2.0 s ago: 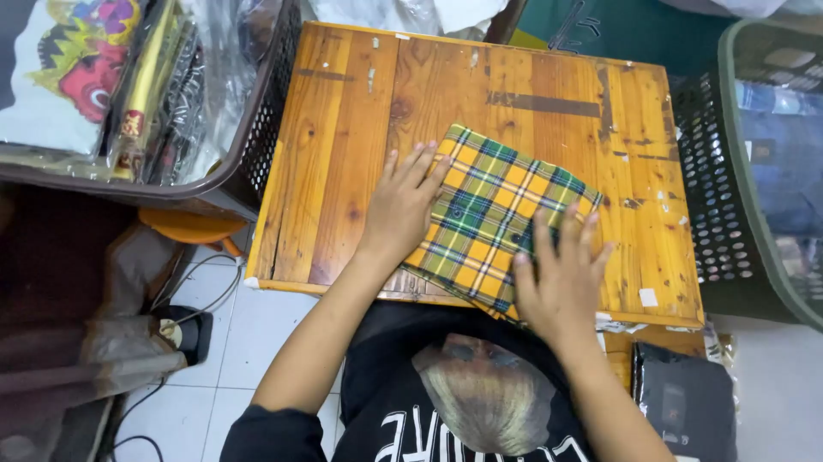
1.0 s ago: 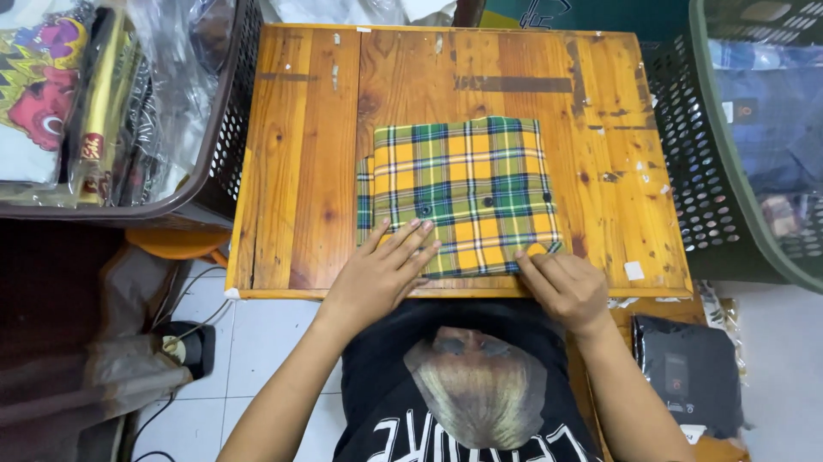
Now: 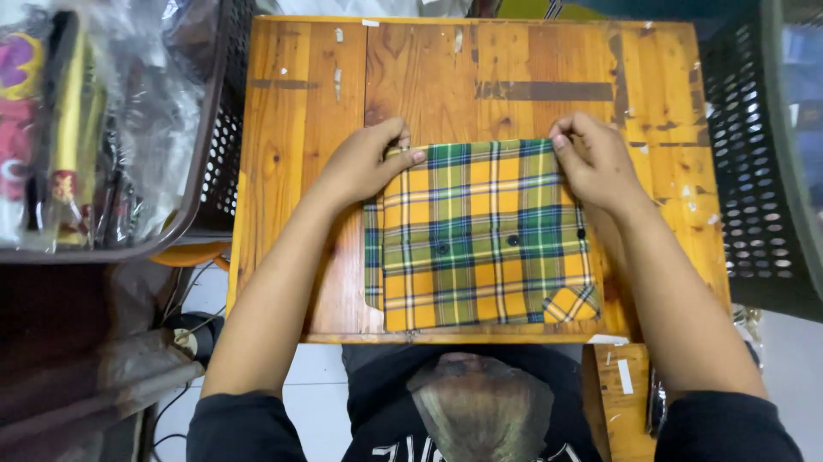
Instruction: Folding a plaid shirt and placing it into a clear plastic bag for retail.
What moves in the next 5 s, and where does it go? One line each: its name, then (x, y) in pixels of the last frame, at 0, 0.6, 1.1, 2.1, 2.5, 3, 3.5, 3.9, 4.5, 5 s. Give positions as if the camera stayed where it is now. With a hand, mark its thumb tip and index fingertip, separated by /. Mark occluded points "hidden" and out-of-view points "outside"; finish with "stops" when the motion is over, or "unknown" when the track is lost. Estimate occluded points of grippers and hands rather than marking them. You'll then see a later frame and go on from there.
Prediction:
yellow and green plaid shirt: (482, 236) (481, 231) (485, 220) (476, 235) (473, 246) (478, 269) (487, 293) (484, 349) (503, 267) (475, 259)
left hand: (419, 159)/(405, 152) (408, 140)/(389, 143) (482, 208)/(456, 153) (452, 296)/(440, 231) (412, 331)/(412, 311) (427, 354)/(430, 330) (368, 303)/(350, 254) (393, 320)/(396, 303) (427, 194)/(399, 171) (433, 309)/(396, 251)
right hand: (551, 142)/(548, 138) (551, 139)/(538, 125) (559, 117)/(573, 76) (482, 306)/(477, 245) (482, 339)/(469, 286) (440, 324)/(433, 291) (495, 347)/(463, 330) (537, 412)/(531, 378) (598, 200)/(589, 201) (542, 279)/(541, 239)

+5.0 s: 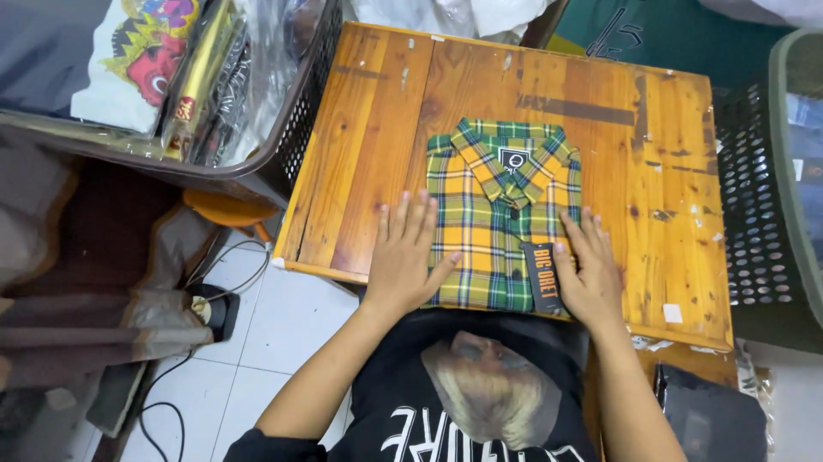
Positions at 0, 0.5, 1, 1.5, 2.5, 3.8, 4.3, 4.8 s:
left hand: (459, 254)/(436, 201) (438, 303)/(421, 298) (423, 301)/(417, 303) (423, 275)/(410, 267) (476, 297)/(464, 255) (452, 306)/(425, 252) (437, 281)/(423, 288) (433, 296)/(415, 274)
right hand: (557, 246)/(560, 213) (587, 245)/(567, 224) (538, 295)/(560, 263) (546, 298)/(549, 270) (536, 307)/(558, 250) (549, 338)/(551, 284) unknown

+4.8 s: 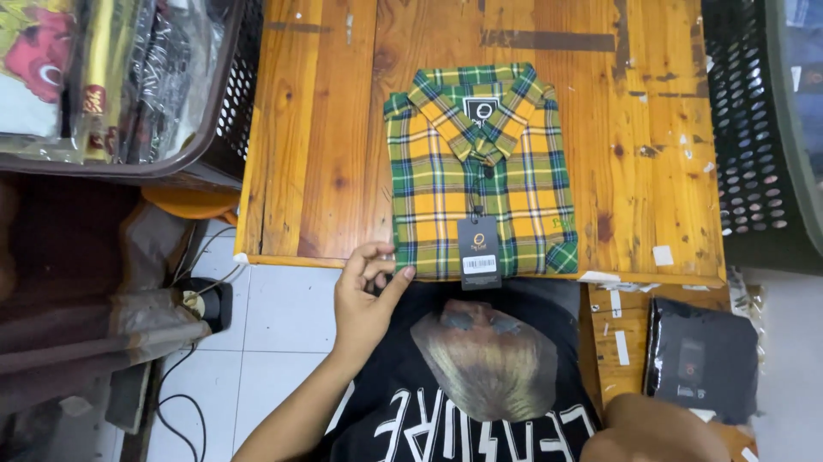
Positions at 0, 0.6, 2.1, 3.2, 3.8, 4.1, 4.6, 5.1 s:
yellow and green plaid shirt: (480, 175) (479, 181) (480, 181) (479, 182) (476, 164) (480, 138) (470, 123) (469, 123)
left hand: (410, 272)/(388, 250) (396, 261)/(395, 255) (400, 257)/(388, 256) (431, 240)/(423, 221) (466, 153)/(472, 131) (473, 134)/(475, 129) (476, 118)/(482, 106) (481, 120)/(482, 111)
right hand: (587, 414)/(580, 428) (569, 256)/(575, 246) (580, 235)/(569, 243) (556, 213)/(562, 197) (505, 141)/(508, 136) (495, 150)/(495, 146) (491, 136)/(497, 146) (489, 117)/(497, 133)

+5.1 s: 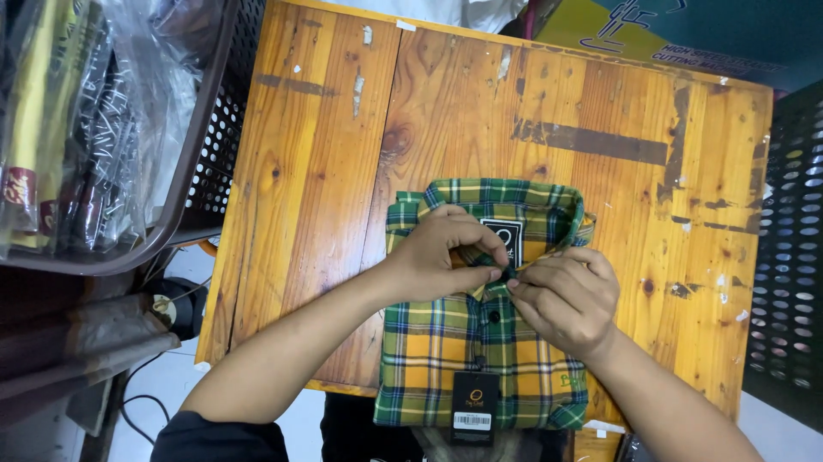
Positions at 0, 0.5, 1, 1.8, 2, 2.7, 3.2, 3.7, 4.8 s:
left hand: (500, 274)/(503, 262) (497, 273)/(499, 264) (504, 287)/(514, 244) (490, 272)/(501, 237) (498, 271)/(499, 233) (502, 261)/(504, 230) (510, 279)/(508, 241) (491, 250)/(468, 221) (406, 460)/(377, 390)
right hand: (510, 277)/(516, 295) (517, 269)/(514, 284) (512, 263)/(510, 265) (511, 259)/(507, 268) (520, 253)/(513, 268) (503, 275)/(521, 269) (520, 268)/(525, 260) (532, 242)/(530, 199) (556, 439)/(588, 389)

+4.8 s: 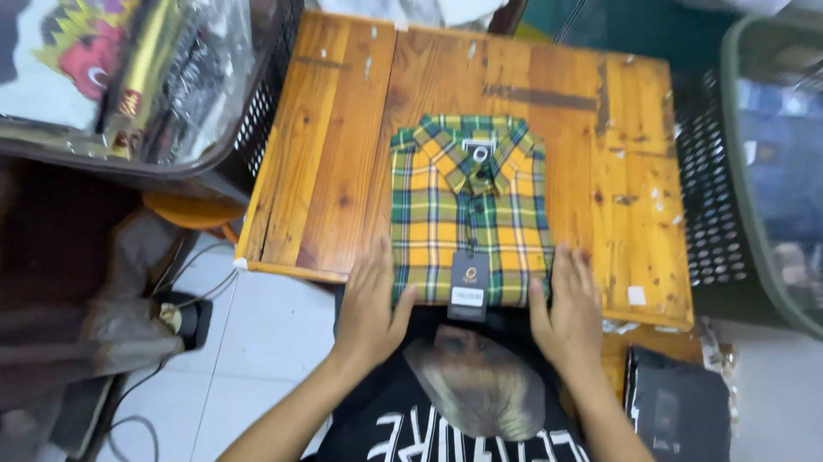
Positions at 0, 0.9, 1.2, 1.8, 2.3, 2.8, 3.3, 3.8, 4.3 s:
yellow and green plaid shirt: (471, 214) (476, 246) (475, 244) (513, 199) (502, 189) (497, 183) (510, 187) stops
clear plastic bag: hidden hidden hidden hidden hidden hidden (344, 89) (384, 115) (377, 124)
left hand: (415, 288)/(390, 240) (403, 281)/(393, 261) (427, 261)/(414, 228) (451, 194)/(454, 146) (423, 99)/(408, 76) (222, 92)/(202, 36) (336, 204)/(342, 198) (293, 213)/(310, 171) (435, 165)/(403, 109)
right hand: (535, 285)/(555, 247) (563, 248)/(560, 253) (541, 244)/(550, 257) (558, 152)/(571, 134) (475, 99)/(470, 69) (470, 85)/(466, 69) (506, 64)/(469, 45) (487, 124)/(478, 81) (483, 185)/(480, 168)

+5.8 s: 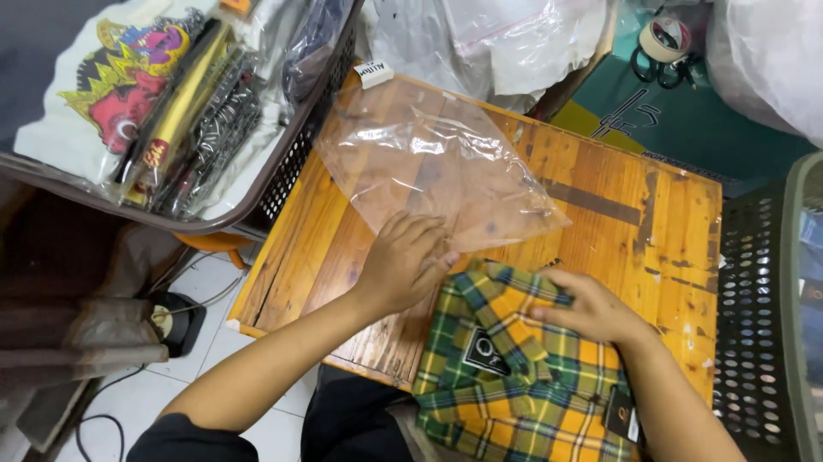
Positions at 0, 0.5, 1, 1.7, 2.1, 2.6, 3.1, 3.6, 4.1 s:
yellow and green plaid shirt: (530, 372) (528, 313) (518, 305) (532, 294) (530, 296) (523, 287) (502, 288) (484, 284) (425, 333)
clear plastic bag: (431, 169) (423, 166) (418, 164) (409, 164) (408, 166) (409, 170) (416, 169) (412, 168) (416, 176)
left hand: (455, 263)/(448, 236) (441, 261)/(442, 237) (406, 254)/(383, 213) (400, 266)/(385, 212) (400, 267)/(386, 215) (401, 262)/(393, 218) (393, 274)/(408, 224) (384, 278)/(414, 241) (319, 276)/(347, 226)
right hand: (525, 316)/(516, 288) (546, 241)/(546, 235) (545, 233)/(550, 232) (457, 310)/(458, 292) (444, 301)/(449, 281) (432, 284)/(433, 263) (534, 226)/(539, 223) (529, 245)/(538, 253) (501, 323)/(498, 328)

